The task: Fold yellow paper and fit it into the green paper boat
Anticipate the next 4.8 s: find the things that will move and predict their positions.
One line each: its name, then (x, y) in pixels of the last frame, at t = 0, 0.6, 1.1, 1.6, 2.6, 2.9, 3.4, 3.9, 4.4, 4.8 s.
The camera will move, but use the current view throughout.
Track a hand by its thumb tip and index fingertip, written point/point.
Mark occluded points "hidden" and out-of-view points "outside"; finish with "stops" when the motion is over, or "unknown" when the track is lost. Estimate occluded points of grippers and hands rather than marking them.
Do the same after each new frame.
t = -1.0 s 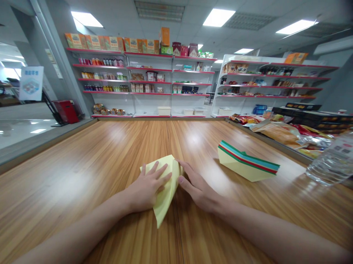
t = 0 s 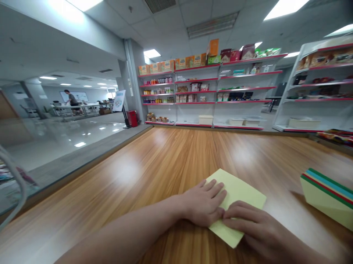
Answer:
yellow sheet of paper: (234, 199) (227, 184) (221, 182) (226, 185) (229, 209) (227, 223) (226, 230) (230, 234) (227, 210) (228, 202)
left hand: (229, 213)/(228, 192) (200, 195)/(216, 187) (203, 182)/(202, 185) (195, 160)/(197, 165) (216, 184)/(216, 179) (221, 195)/(224, 189) (219, 185)/(221, 189) (214, 176)/(217, 186) (208, 169)/(214, 178) (209, 170)/(213, 186)
right hand: (241, 227)/(223, 227) (253, 206)/(236, 193) unknown

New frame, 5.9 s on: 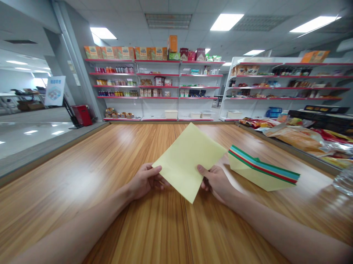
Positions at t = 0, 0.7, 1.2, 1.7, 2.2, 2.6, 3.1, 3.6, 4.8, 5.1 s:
yellow sheet of paper: (190, 161) (182, 174) (181, 177) (185, 160) (182, 165) (181, 177) (179, 172) (179, 179) (181, 185) (181, 182)
left hand: (163, 168)/(168, 175) (161, 165)/(162, 168) (163, 176)/(167, 169) (163, 166)/(167, 167) (159, 165)/(162, 166) (160, 182)/(169, 171) (159, 177)/(165, 169) (160, 185)/(169, 175) (159, 179)/(175, 171) (158, 179)/(166, 170)
right hand: (197, 166)/(197, 174) (200, 174)/(192, 165) (200, 177)/(193, 169) (199, 168)/(196, 160) (197, 172)/(193, 166) (200, 182)/(192, 171) (200, 179)/(189, 169) (201, 187)/(188, 173) (201, 185)/(188, 173) (202, 181)/(189, 171)

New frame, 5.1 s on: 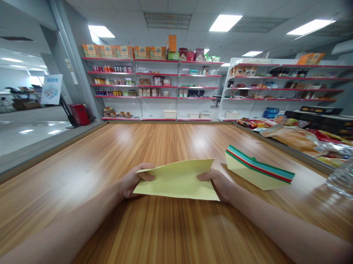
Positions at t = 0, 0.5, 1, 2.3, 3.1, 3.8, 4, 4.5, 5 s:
yellow sheet of paper: (178, 181) (176, 185) (175, 190) (175, 195) (174, 194) (175, 201) (174, 201) (176, 186) (176, 193)
left hand: (155, 178)/(164, 170) (158, 167)/(164, 168) (157, 163)/(160, 163) (156, 162)/(157, 173) (149, 155)/(159, 167) (162, 167)/(153, 176) (160, 163)/(147, 174) (160, 168)/(157, 154) (165, 195)/(176, 179)
right hand: (199, 180)/(186, 170) (198, 187)/(185, 170) (197, 189)/(184, 168) (197, 190)/(183, 168) (196, 190)/(183, 167) (195, 192)/(181, 170) (195, 192)/(181, 171) (191, 181)/(185, 173) (197, 167)/(193, 164)

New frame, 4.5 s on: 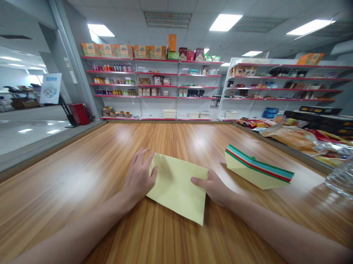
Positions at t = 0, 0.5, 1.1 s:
left hand: (159, 167)/(157, 153) (164, 194)/(176, 178) (176, 198)/(174, 171)
right hand: (191, 180)/(185, 173) (197, 166)/(193, 164) (186, 200)/(178, 177)

